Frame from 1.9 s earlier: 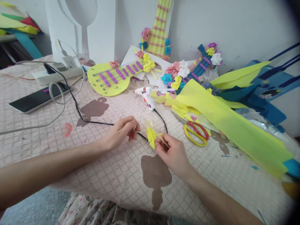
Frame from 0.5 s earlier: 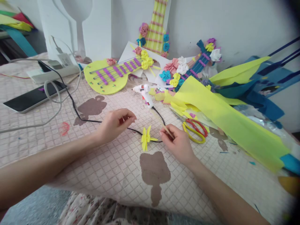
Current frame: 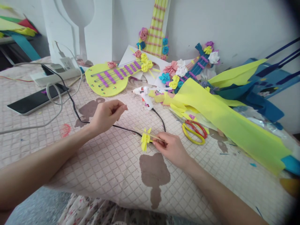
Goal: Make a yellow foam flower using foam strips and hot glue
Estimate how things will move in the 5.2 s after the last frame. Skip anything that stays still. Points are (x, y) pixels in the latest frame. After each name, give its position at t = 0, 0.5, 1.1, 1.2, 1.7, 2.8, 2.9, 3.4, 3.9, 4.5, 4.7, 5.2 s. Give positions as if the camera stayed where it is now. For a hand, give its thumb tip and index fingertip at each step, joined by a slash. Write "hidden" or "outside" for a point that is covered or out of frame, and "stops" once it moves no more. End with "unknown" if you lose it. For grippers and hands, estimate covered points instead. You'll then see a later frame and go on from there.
yellow foam flower: (146, 139) (152, 129) (149, 132) (149, 132) (149, 132) (151, 131) (153, 130) (153, 131) stops
wooden skewer: (157, 139) (157, 133) (164, 126) (162, 130) (155, 135) (156, 136) (157, 136) (157, 140) (154, 140) stops
left hand: (126, 108)/(126, 111) (132, 118)/(131, 121) (137, 132)/(139, 129) (137, 134)/(140, 126) (142, 140)/(147, 137) (146, 136)/(147, 137) (148, 136)/(149, 138) (152, 139)/(152, 140) (149, 139)/(150, 140) stops
right hand: (155, 142)/(155, 143) (160, 137)/(160, 141) (165, 131)/(164, 131) (164, 132)/(163, 135) (158, 141)/(157, 142) (155, 143)/(157, 138) (155, 143)/(156, 137) (159, 141)/(157, 139) (153, 143)/(154, 140) (154, 141)/(154, 141) stops

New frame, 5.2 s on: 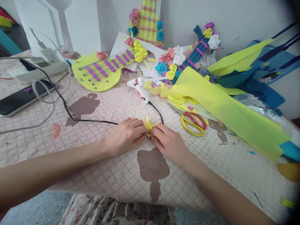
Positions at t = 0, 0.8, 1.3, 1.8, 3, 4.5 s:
wooden skewer: (152, 135) (153, 135) (152, 135) (153, 136) (157, 137) (185, 141)

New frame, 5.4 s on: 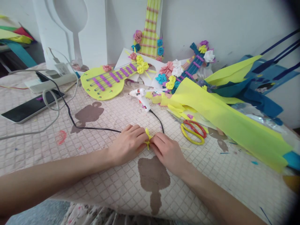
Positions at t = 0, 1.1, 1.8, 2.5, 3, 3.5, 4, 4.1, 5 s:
wooden skewer: hidden (182, 146) (182, 146) (178, 148) (181, 146) (180, 143) (163, 145) (165, 145) (170, 120)
left hand: (146, 143)/(146, 143) (147, 141)/(145, 143) (145, 142)/(143, 144) (145, 142)/(143, 144) (145, 143)/(144, 144) (146, 142)/(144, 144) (146, 143)/(145, 145) (146, 143)/(145, 145) (139, 141)/(140, 143)
right hand: (152, 143)/(151, 146) (152, 142)/(151, 146) (153, 143)/(151, 144) (146, 150)/(145, 154) (152, 144)/(150, 146) (153, 143)/(150, 142) (165, 146)/(167, 150) (169, 146)/(171, 150) (171, 121)/(171, 119)

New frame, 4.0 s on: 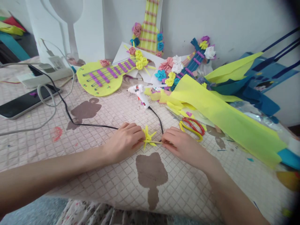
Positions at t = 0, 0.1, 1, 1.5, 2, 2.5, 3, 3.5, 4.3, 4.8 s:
yellow foam flower: (149, 138) (149, 138) (142, 135) (130, 127) (131, 122) (132, 122) stops
wooden skewer: (161, 142) (164, 142) (168, 116) (170, 121) (172, 129) stops
white hot glue gun: (139, 93) (139, 93) (139, 93) (139, 90) (168, 121) (158, 126) (158, 127) (158, 128) (159, 127) (165, 121)
left hand: (144, 140)/(143, 142) (144, 141)/(143, 142) (136, 138)/(138, 140) (126, 129)/(127, 132) (128, 124)/(128, 125) (127, 125)/(129, 125) (128, 126)/(130, 127) stops
right hand: (163, 143)/(165, 147) (167, 143)/(169, 147) (169, 119)/(170, 117) (139, 100)/(142, 102) (164, 135)/(164, 137) (157, 138)/(155, 136) (156, 138)/(157, 137) (157, 139)/(157, 137) (158, 139)/(157, 138) (161, 132)/(161, 133)

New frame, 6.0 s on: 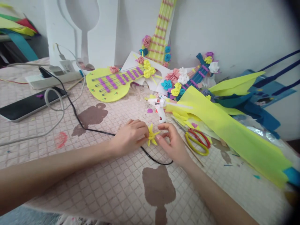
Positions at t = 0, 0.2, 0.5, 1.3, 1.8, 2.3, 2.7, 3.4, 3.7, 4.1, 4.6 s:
right hand: (158, 136)/(159, 127) (154, 138)/(154, 132) (154, 138)/(155, 133) (153, 137)/(154, 134) (154, 137)/(154, 133) (154, 140)/(152, 139) (153, 139)/(151, 140) (154, 139)/(150, 141) (153, 139)/(150, 141) (153, 139)/(150, 140) (154, 139)/(151, 138)

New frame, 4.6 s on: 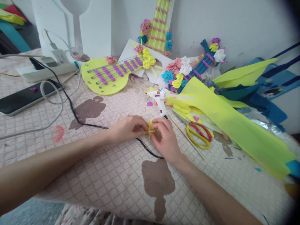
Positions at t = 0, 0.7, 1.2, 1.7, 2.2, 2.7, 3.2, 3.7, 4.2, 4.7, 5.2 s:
right hand: (154, 133)/(151, 131) (154, 133)/(151, 128) (153, 133)/(149, 134) (153, 133)/(150, 134) (153, 133)/(150, 134) (153, 133)/(149, 133) (153, 133)/(150, 134) (154, 133)/(150, 134) (154, 134)/(151, 132) (154, 133)/(151, 133) (158, 130)/(156, 126)

